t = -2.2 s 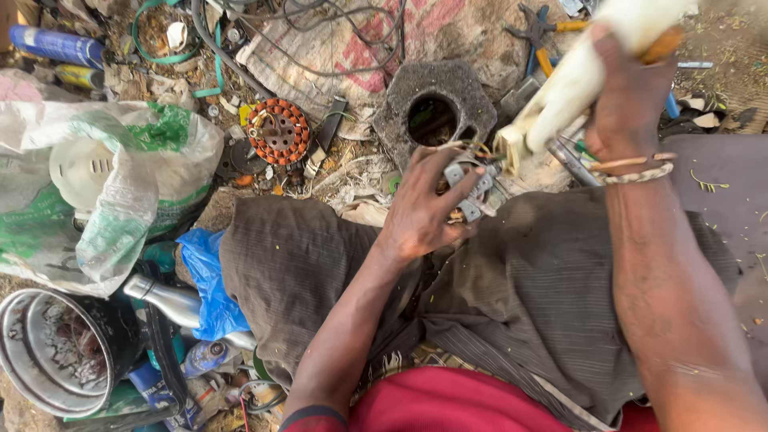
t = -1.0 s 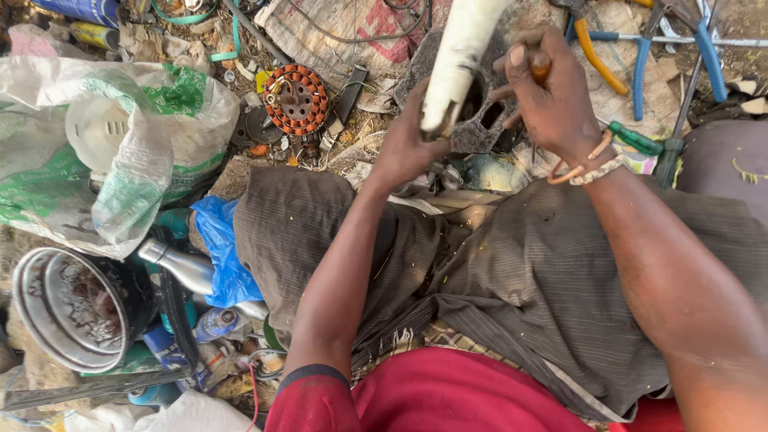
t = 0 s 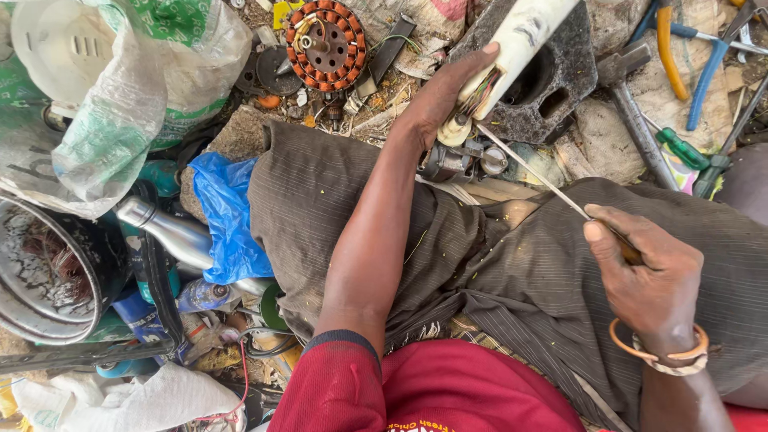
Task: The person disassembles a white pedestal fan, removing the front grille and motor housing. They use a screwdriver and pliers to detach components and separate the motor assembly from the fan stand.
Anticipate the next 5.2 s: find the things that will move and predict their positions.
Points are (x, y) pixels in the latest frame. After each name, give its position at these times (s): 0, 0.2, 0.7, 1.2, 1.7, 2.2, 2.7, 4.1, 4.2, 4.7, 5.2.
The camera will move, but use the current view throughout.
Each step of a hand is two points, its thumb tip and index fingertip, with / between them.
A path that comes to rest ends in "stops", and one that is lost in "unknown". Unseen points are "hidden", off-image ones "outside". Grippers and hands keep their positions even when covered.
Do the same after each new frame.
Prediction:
white fan stand with attached motor: (534, 22) (503, 22) (398, 17) (407, 24) (406, 22) (407, 23) (397, 6) (381, 8) (381, 9) (377, 13) (371, 6)
orange-handled screwdriver: (582, 214) (574, 208) (486, 211) (500, 176) (469, 155) (459, 152) (459, 138) (451, 140) (452, 140) (454, 144) (451, 134)
left hand: (490, 54)/(493, 65) (483, 53)/(476, 67) (415, 48)/(433, 55) (423, 52)/(439, 62) (426, 51)/(441, 58) (423, 54)/(439, 64) (420, 50)/(436, 60) (409, 51)/(434, 70) (409, 52)/(434, 70) (408, 57)/(429, 69) (421, 54)/(429, 68)
right hand: (591, 225)/(599, 208) (582, 229)/(595, 216) (497, 230)/(489, 217) (480, 182)/(477, 163) (464, 163)/(459, 151) (457, 162)/(454, 156) (455, 152)/(453, 159) (447, 154)/(447, 146) (449, 154)/(449, 146) (450, 157)/(451, 150) (450, 147)/(446, 154)

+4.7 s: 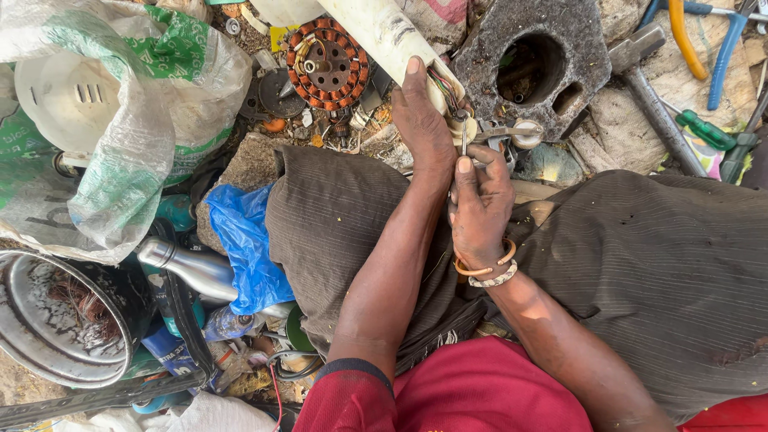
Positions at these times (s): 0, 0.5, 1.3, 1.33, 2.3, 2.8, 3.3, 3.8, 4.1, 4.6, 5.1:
white fan stand with attached motor: (374, 24) (368, 19) (347, 21) (350, 19) (345, 25) (341, 49) (349, 43) (349, 42) (352, 41) (352, 42) (359, 53)
orange-handled screwdriver: (464, 149) (461, 140) (493, 136) (490, 139) (484, 142) (513, 131) (629, 189) (510, 134) (512, 132) (518, 132) (516, 252)
left hand: (411, 66)/(431, 74) (424, 62)/(432, 73) (418, 73)/(421, 70) (419, 72)/(425, 70) (416, 73)/(444, 69) (454, 69)/(454, 63) (460, 62)/(466, 63) (453, 67)/(457, 62) (460, 69)/(463, 67) (461, 70)/(467, 65) (479, 79)/(478, 70)
right hand: (462, 163)/(462, 154) (462, 154)/(458, 160) (490, 148)/(489, 157) (490, 155)/(489, 161) (485, 152)/(490, 134) (516, 147)/(520, 102) (550, 128)/(534, 92) (509, 145)/(517, 123) (508, 140)/(518, 118) (511, 146)/(521, 119) (513, 148)/(514, 128)

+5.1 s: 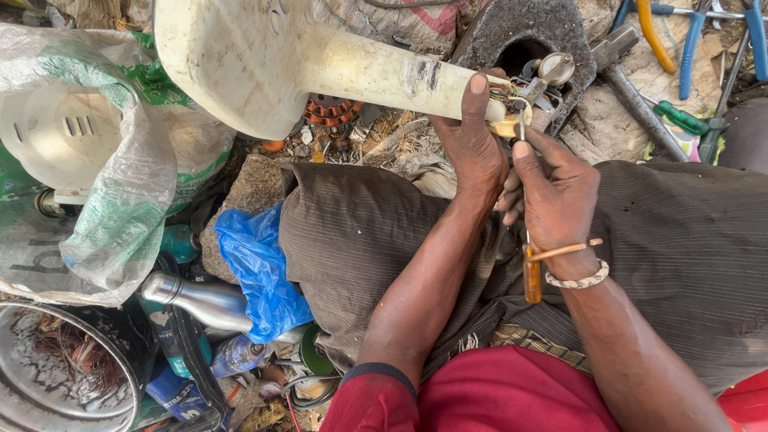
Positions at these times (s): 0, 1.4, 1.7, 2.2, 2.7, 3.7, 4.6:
white fan stand with attached motor: (358, 67) (356, 68) (358, 69) (355, 71) (354, 57) (329, 48) outside
orange-handled screwdriver: (529, 246) (549, 259) (537, 264) (577, 262) (676, 167) hidden hidden
yellow-handled pliers: (650, 28) (650, 28) (650, 28) (650, 28) (650, 28) outside (680, 48)
left hand: (479, 83)/(473, 76) (475, 83)/(467, 75) (475, 83)/(467, 73) (471, 82)/(469, 78) (466, 76)/(460, 69) (426, 74)/(426, 68) (450, 42)/(452, 28)
right hand: (517, 147)/(513, 128) (523, 141)/(519, 125) (519, 147)/(517, 129) (524, 138)/(521, 121) (563, 136)/(538, 103) (599, 21)/outside (743, 34)/(715, 2)

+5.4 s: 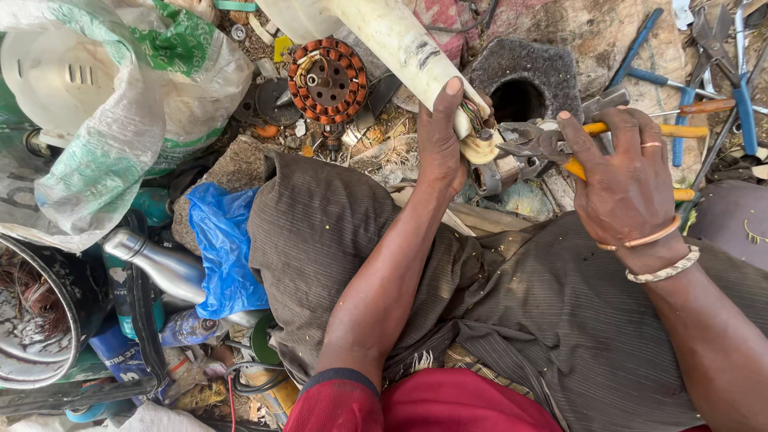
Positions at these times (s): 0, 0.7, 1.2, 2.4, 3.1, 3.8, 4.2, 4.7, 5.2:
white fan stand with attached motor: (390, 34) (409, 60) (423, 70) (440, 89) (374, 46) (371, 39) (380, 42) (389, 46) (394, 45)
orange-handled screwdriver: (684, 110) (684, 110) (684, 110) (684, 110) (684, 110) (637, 140) (525, 194) (506, 238) (499, 239)
yellow-handled pliers: (588, 146) (566, 152) (563, 158) (562, 163) (688, 110) (637, 113) stops
left hand: (454, 86)/(461, 86) (462, 98)/(459, 83) (468, 97)/(462, 68) (471, 105)/(469, 85) (438, 89)/(458, 97) (448, 89)/(458, 85) (461, 91)/(444, 72) (493, 133)/(462, 88) (497, 138)/(464, 89)
right hand: (585, 170)/(568, 121) (596, 165)/(567, 133) (603, 174)/(572, 141) (593, 177)/(582, 152) (669, 127)/(707, 105) (688, 86)/(671, 95) (514, 209)/(507, 185) (509, 262)/(520, 228) (499, 266)/(516, 231)

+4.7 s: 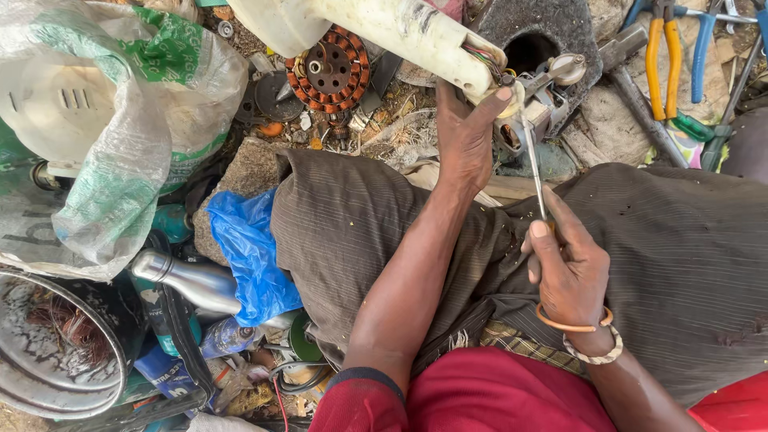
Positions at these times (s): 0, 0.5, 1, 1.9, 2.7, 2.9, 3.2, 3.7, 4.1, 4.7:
white fan stand with attached motor: (384, 18) (389, 17) (394, 19) (389, 20) (359, 32) (362, 30) (364, 33) (366, 45) stops
orange-handled screwdriver: (540, 204) (535, 207) (533, 208) (587, 188) (579, 204) (570, 198) (560, 207) (570, 193) (564, 191) (587, 179)
left hand: (506, 96)/(465, 53) (510, 101)/(468, 53) (511, 98)/(469, 55) (527, 111)/(502, 72) (507, 104)/(479, 63) (520, 113)/(487, 64) (523, 107)/(490, 65) (527, 102)/(482, 67) (517, 104)/(469, 62) (535, 102)/(488, 65)
right hand: (538, 228)/(544, 191) (528, 233)/(541, 195) (531, 233)/(540, 192) (588, 210)/(603, 181) (566, 227)/(583, 205) (562, 234)/(578, 204) (556, 242)/(572, 213) (568, 227)/(584, 202) (561, 240)/(571, 203) (611, 244)/(594, 186)

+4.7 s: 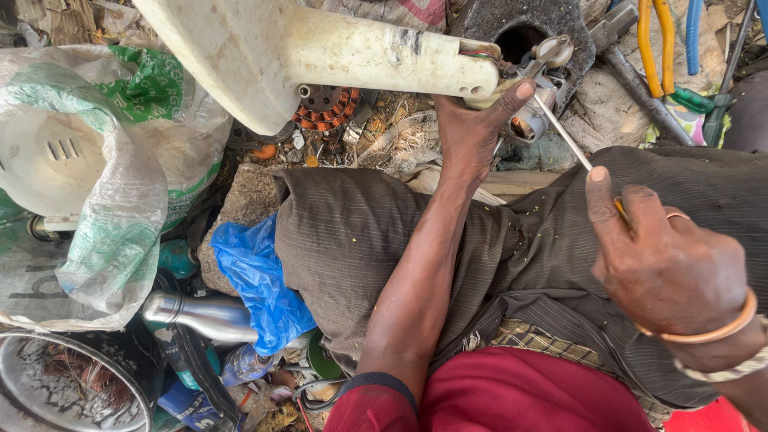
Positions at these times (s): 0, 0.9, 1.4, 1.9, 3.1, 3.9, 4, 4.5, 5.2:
white fan stand with attached motor: (348, 53) (339, 43) (342, 43) (341, 42) (337, 40) (337, 38) (334, 40) outside (419, 23)
orange-handled screwdriver: (590, 170) (589, 183) (578, 183) (570, 176) (593, 185) outside stops
yellow-handled pliers: (656, 34) (656, 34) (656, 34) (656, 34) (656, 34) (656, 34) (660, 11) outside (632, 93)
left hand: (527, 93)/(474, 59) (515, 102)/(478, 65) (517, 104)/(484, 62) (511, 101)/(478, 66) (508, 107)/(480, 67) (445, 88)/(459, 69) (422, 85)/(456, 74) (470, 83)/(474, 66) (481, 72)/(479, 54)
right hand: (620, 230)/(597, 174) (577, 218)/(585, 187) (572, 220)/(579, 189) (557, 241)/(559, 192) (577, 230)/(582, 195) (632, 30)/(670, 20) (615, 39)/(668, 13) (695, 12)/(688, 6) (641, 130)/(612, 80)

